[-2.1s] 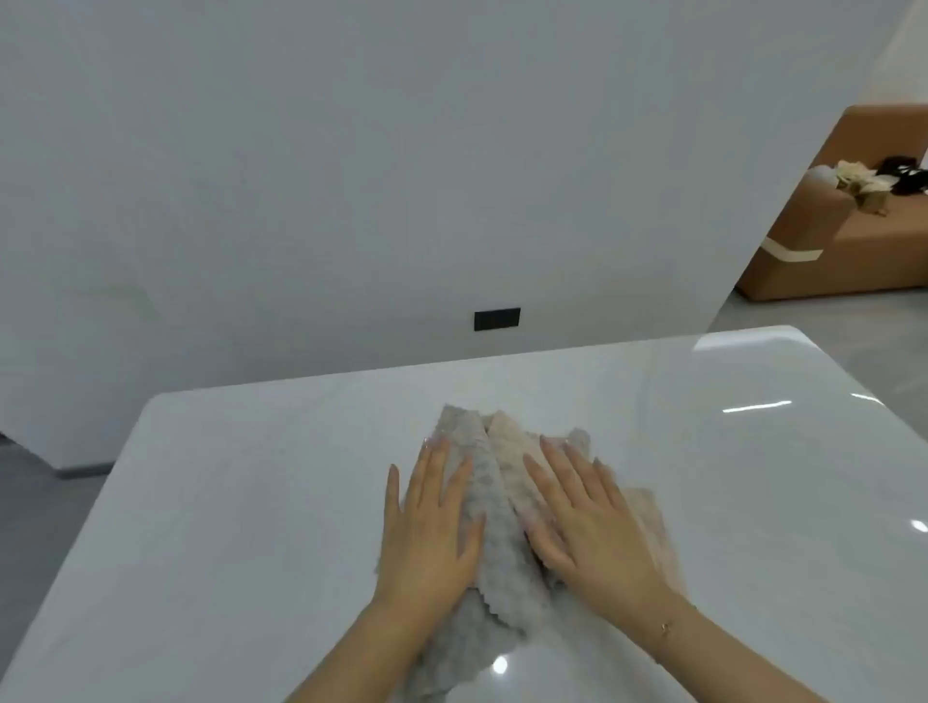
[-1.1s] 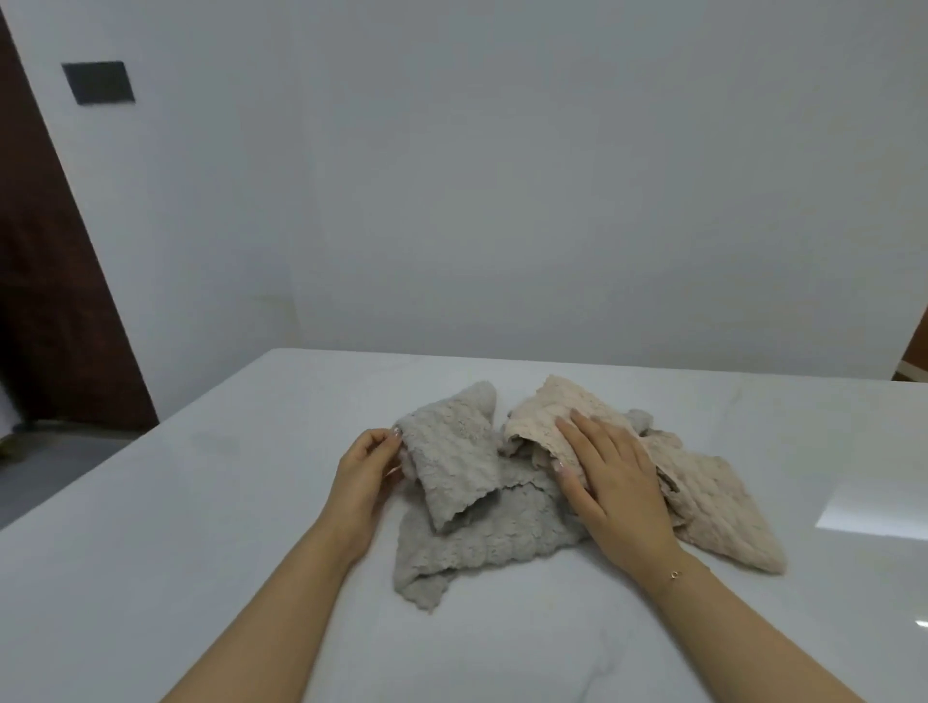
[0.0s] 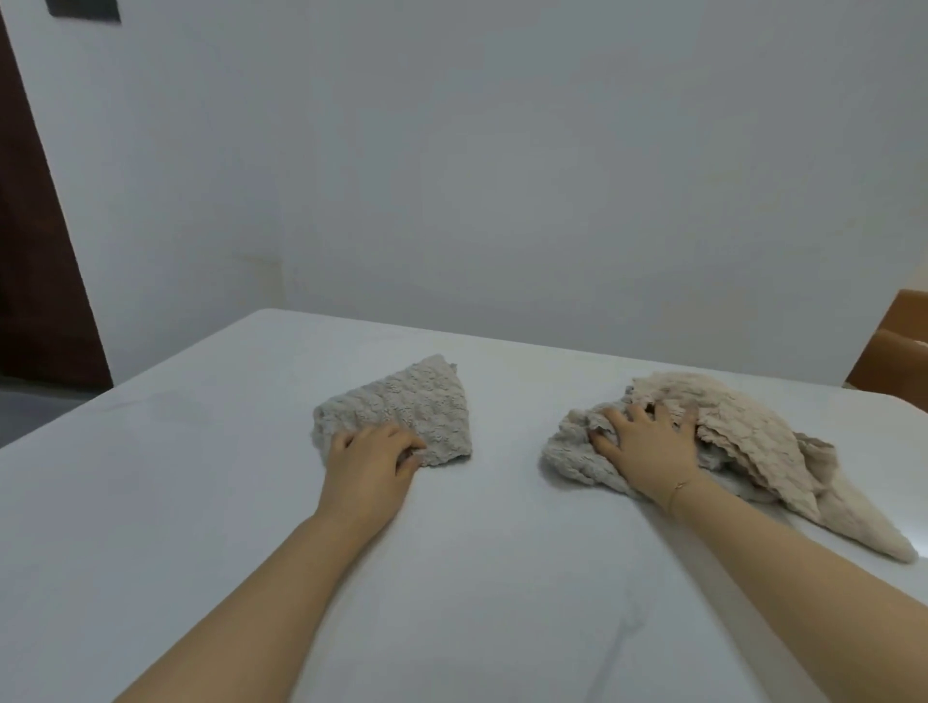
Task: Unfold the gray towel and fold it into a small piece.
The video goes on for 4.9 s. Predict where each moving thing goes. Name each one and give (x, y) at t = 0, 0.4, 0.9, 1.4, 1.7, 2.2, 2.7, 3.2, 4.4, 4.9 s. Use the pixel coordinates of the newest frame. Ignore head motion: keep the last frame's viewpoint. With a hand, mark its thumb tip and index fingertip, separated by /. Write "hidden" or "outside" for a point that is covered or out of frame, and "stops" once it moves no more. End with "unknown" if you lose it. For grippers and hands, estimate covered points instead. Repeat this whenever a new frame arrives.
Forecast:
gray towel: (405, 412) (422, 413) (427, 419) (449, 435) (468, 417) (472, 393) (495, 376) (512, 382) (411, 549) (409, 553)
gray towel: (587, 454) (615, 462) (673, 472) stops
pile of beige and gray towels: (747, 442) (795, 456) (743, 422) stops
left hand: (422, 443)/(429, 437) (414, 426)/(424, 434) (408, 397)/(416, 406) (415, 418)/(420, 422) (376, 396)/(393, 404) (333, 359)/(345, 351) (300, 242)/(327, 269) (257, 74)/(268, 116) (364, 458)/(359, 424) (302, 577)/(321, 539)
right hand: (593, 430)/(604, 413) (624, 423)/(631, 400) (459, 429)/(459, 435) (477, 392)/(476, 386) (528, 347)/(505, 344) (559, 311)/(544, 327) (631, 253)/(606, 269) (718, 212)/(698, 222) (450, 464)/(455, 425) (521, 562)/(495, 512)

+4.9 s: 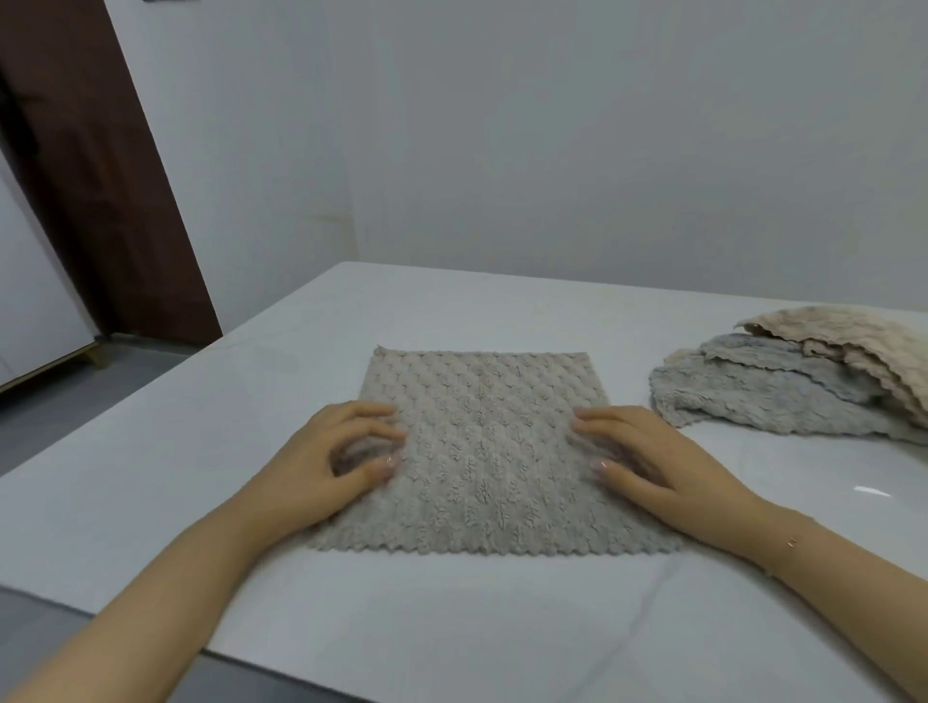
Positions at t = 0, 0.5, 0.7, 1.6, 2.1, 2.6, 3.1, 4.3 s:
gray towel: (489, 449) (484, 453) (483, 441) (477, 410) (474, 410) (471, 408) (478, 407) (461, 414)
left hand: (400, 463)/(412, 440) (372, 513)/(378, 505) (361, 477)/(361, 492) (393, 360)/(383, 368) (383, 375)/(368, 370) (381, 378)/(368, 371) (389, 361)/(384, 357) (395, 387)/(389, 354)
right hand: (591, 464)/(566, 424) (623, 519)/(599, 496) (628, 497)/(623, 507) (580, 370)/(582, 390) (574, 367)/(593, 391) (562, 365)/(581, 383) (560, 342)/(560, 331) (419, 380)/(428, 348)

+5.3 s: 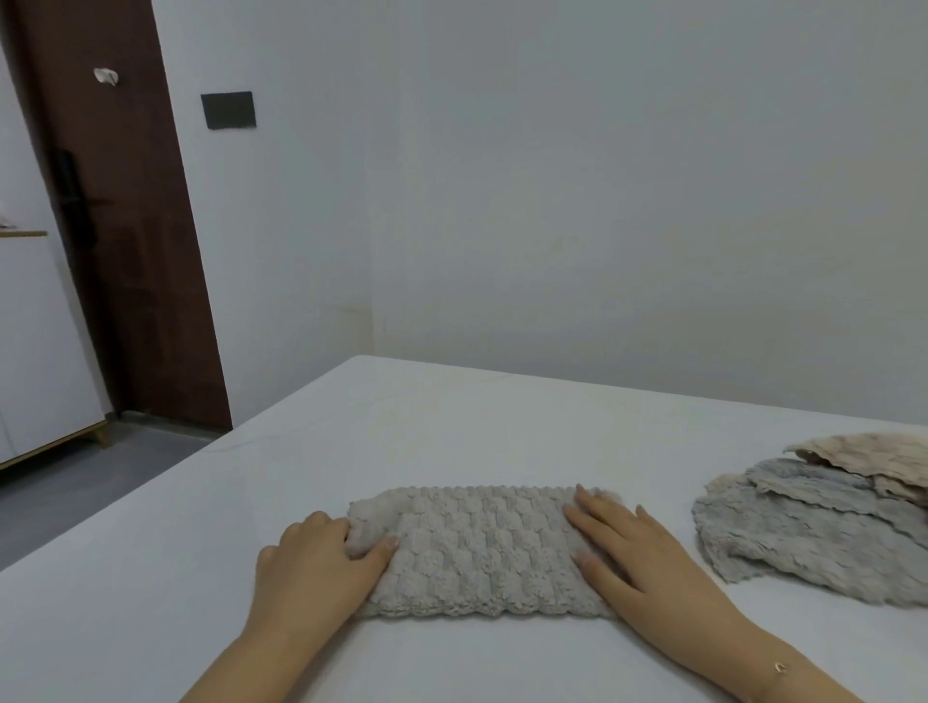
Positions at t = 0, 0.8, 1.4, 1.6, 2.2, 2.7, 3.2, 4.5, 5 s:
gray towel: (483, 551) (560, 553) (552, 555) (555, 555) (578, 543) (591, 540) (582, 544) (535, 509) (524, 509)
left hand: (397, 526)/(357, 559) (543, 490)/(533, 463) (512, 493)/(496, 449) (520, 499)/(505, 449) (580, 562)/(569, 486) (531, 571)/(582, 523) (492, 572)/(542, 559) (572, 579)/(562, 525) (522, 554)/(532, 544)
right hand: (578, 554)/(556, 494) (610, 505)/(579, 524) (535, 460)/(561, 523) (542, 478)/(567, 524) (604, 513)/(609, 513) (642, 520)/(625, 528) (634, 536)/(628, 507) (608, 552)/(603, 503) (599, 551)/(595, 550)

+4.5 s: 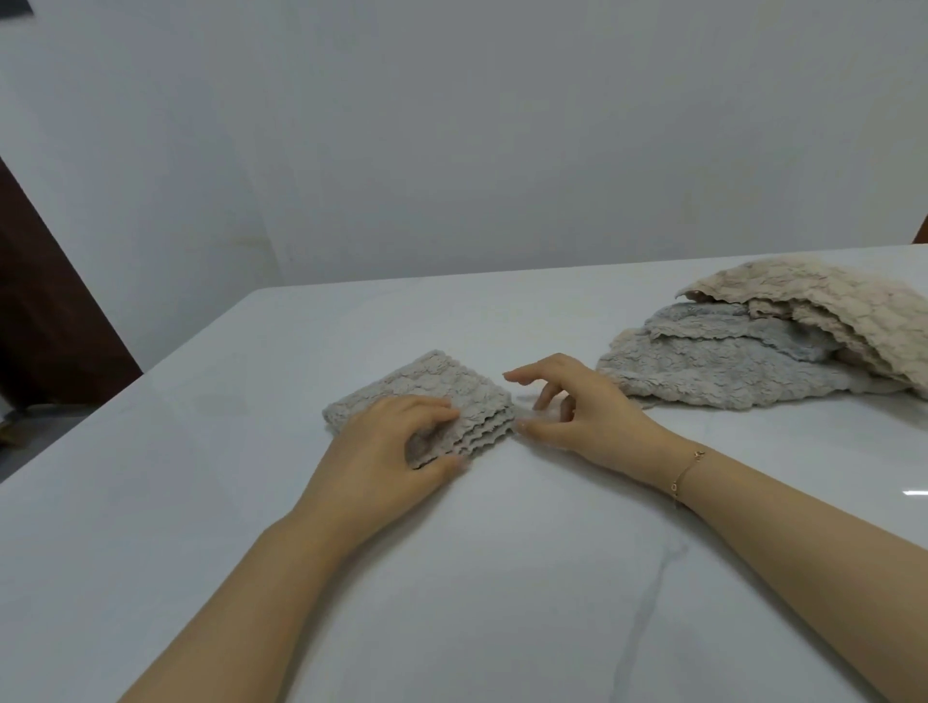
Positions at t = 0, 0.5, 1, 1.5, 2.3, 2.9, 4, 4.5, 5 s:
gray towel: (428, 400) (423, 403) (400, 403) (396, 405) (404, 403) (408, 403) (411, 405) (239, 365) (196, 399)
left hand: (470, 455)/(465, 409) (431, 445)/(439, 433) (374, 465)/(375, 426) (366, 455)/(355, 448) (378, 453)/(365, 442) (361, 387)/(359, 396) (371, 388)/(348, 393) (179, 370)/(159, 355) (113, 403)/(117, 409)
right hand: (512, 424)/(503, 380) (504, 425)/(498, 425) (466, 394)/(477, 416) (463, 408)/(471, 416) (454, 402)/(477, 413) (477, 391)/(484, 356) (424, 388)/(455, 380) (262, 349)/(319, 307) (218, 378)/(271, 352)

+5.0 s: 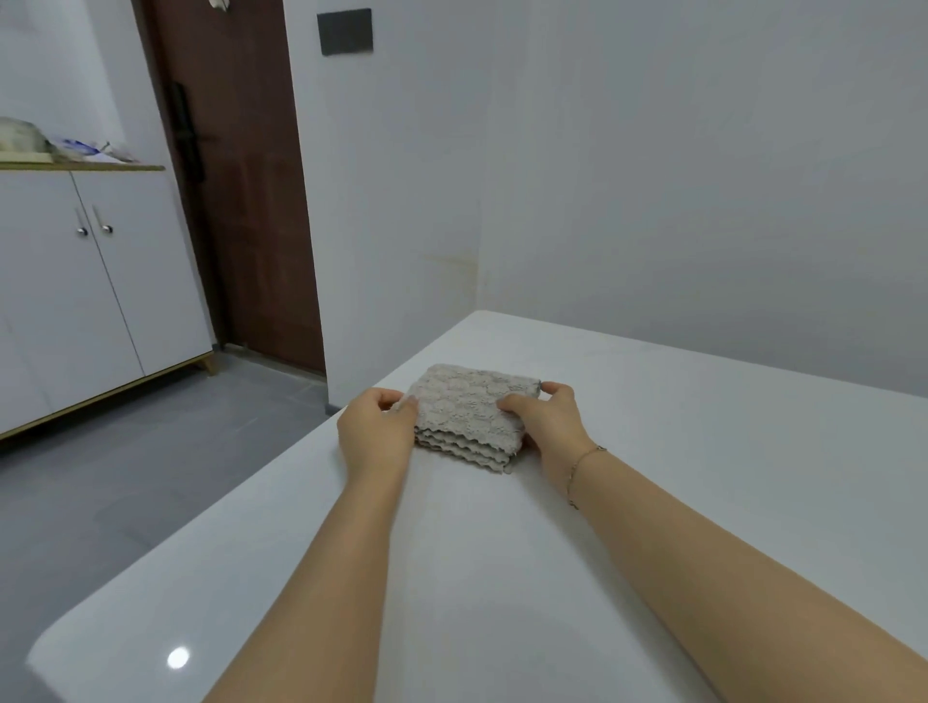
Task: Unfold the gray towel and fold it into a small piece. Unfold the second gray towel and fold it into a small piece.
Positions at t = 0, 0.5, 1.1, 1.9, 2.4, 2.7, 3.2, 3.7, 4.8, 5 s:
gray towel: outside outside outside (869, 533) (797, 484) (760, 475) (805, 513) (731, 510) (595, 469) (638, 481)
left hand: (407, 395)/(405, 400) (443, 410)/(448, 379) (759, 535)/(731, 462) outside outside (870, 447)/(878, 475) (849, 433)/(861, 461) (803, 438)/(750, 406) (907, 529)/(880, 517) outside
right hand: (494, 400)/(533, 386) (582, 444)/(585, 404) outside outside outside outside outside outside outside outside

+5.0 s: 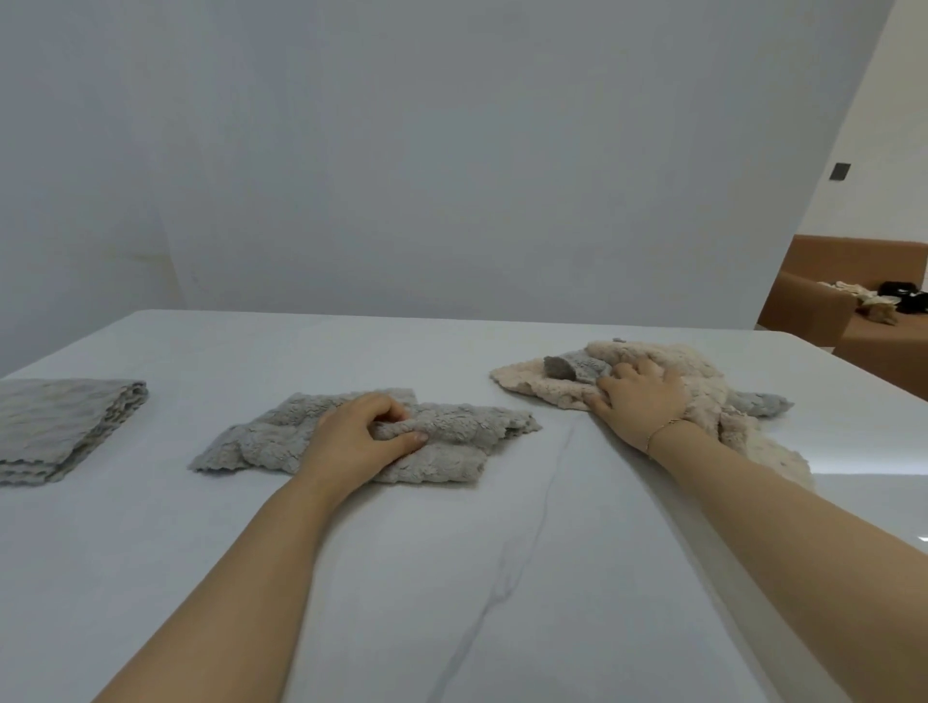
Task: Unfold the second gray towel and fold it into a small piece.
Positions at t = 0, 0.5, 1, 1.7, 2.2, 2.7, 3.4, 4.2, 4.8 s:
gray towel: (365, 439) (366, 479) (386, 473) (352, 394) (297, 377) (299, 372) (288, 321) (318, 369) (306, 347)
left hand: (425, 431)/(411, 425) (429, 380)/(426, 374) (390, 414)/(371, 419) (267, 259)/(266, 266) (214, 242)/(218, 235) (203, 223)/(212, 213) (131, 166)/(109, 167) (169, 217)/(160, 221) (174, 329)/(170, 345)
right hand: (590, 390)/(602, 390) (498, 395)/(499, 407) (474, 404)/(515, 421) (444, 292)/(453, 270) (419, 328)/(427, 314) (417, 355)/(425, 324) (467, 217)/(457, 234) (488, 224)/(485, 233) (476, 332)/(468, 337)

